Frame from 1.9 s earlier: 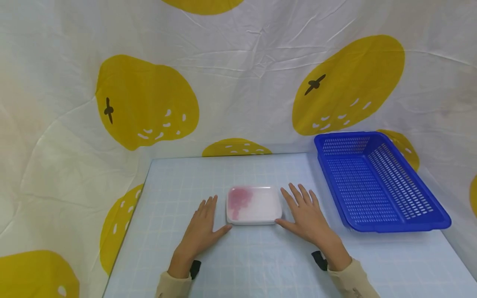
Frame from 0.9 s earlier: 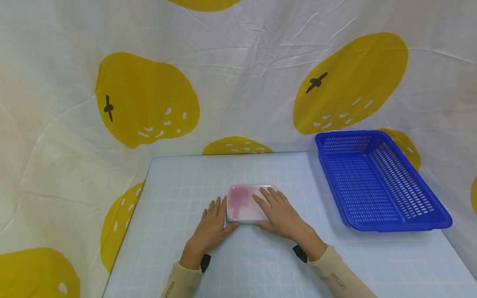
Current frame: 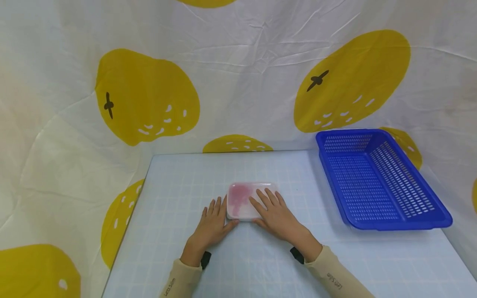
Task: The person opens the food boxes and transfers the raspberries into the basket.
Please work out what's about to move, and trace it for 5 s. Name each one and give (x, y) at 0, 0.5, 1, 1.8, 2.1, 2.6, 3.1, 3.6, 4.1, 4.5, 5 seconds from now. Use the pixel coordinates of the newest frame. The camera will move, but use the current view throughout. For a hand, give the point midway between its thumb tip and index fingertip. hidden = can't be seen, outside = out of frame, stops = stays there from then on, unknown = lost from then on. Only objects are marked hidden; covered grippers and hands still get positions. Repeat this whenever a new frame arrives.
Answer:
translucent plastic lid: (253, 200) (253, 200) (254, 199) (254, 197) (253, 196) (254, 193) (256, 190) (271, 181) (287, 173) (292, 175) (298, 187)
right hand: (251, 212) (251, 212) (251, 210) (251, 207) (251, 204) (253, 201) (256, 198) (270, 186) (297, 172) (304, 173) (311, 180)

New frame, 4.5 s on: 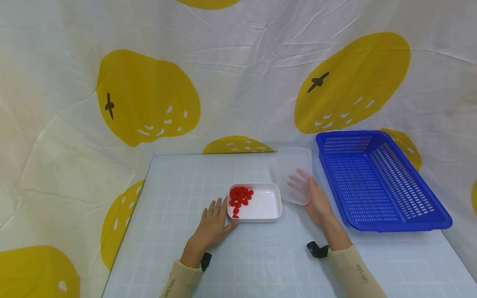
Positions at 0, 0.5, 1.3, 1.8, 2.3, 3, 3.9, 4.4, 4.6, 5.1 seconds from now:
translucent plastic lid: (293, 176) (299, 188) (298, 196) stops
right hand: (304, 174) (312, 182) (315, 189) (320, 187) (319, 186) (298, 187) (270, 184) (252, 189) (247, 192) (245, 197)

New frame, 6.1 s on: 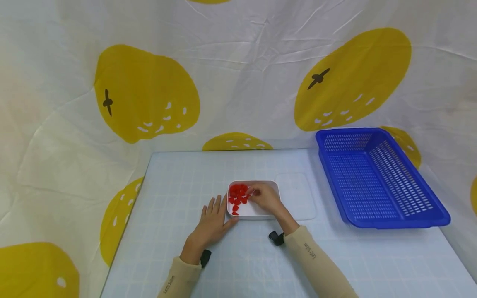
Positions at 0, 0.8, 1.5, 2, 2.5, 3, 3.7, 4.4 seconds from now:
red raspberry: (249, 192) (249, 190) (256, 185) (269, 175) (292, 165) (330, 146) (343, 152) (336, 164)
right hand: (247, 198) (248, 192) (256, 185) (269, 175) (294, 164) (334, 144) (345, 151) (342, 156)

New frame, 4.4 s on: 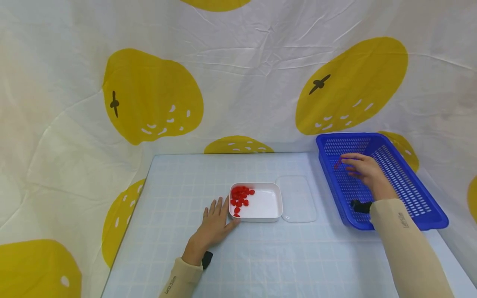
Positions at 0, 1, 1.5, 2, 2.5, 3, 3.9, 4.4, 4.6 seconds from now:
right hand: (342, 159) (308, 156) (279, 168) (257, 184) (249, 192) (247, 200) (247, 202) (246, 198) (246, 196)

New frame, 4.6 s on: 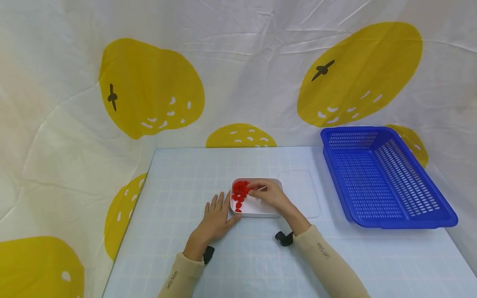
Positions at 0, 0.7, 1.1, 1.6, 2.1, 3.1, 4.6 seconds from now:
red raspberry: (247, 190) (256, 184) (267, 179) (289, 173) (321, 164) (356, 157) (375, 165)
right hand: (247, 191) (258, 184) (268, 180) (291, 173) (324, 164) (360, 157) (281, 168)

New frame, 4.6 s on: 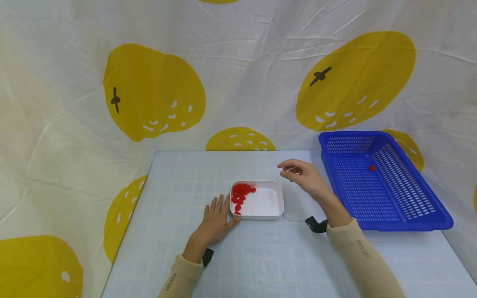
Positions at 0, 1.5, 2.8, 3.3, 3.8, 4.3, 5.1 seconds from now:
red raspberry: (238, 208) (238, 208) (239, 205) (243, 198) (252, 195) (263, 189) (288, 176)
right hand: (280, 171) (237, 207) (238, 207) (244, 201) (252, 197) (264, 191) (290, 178)

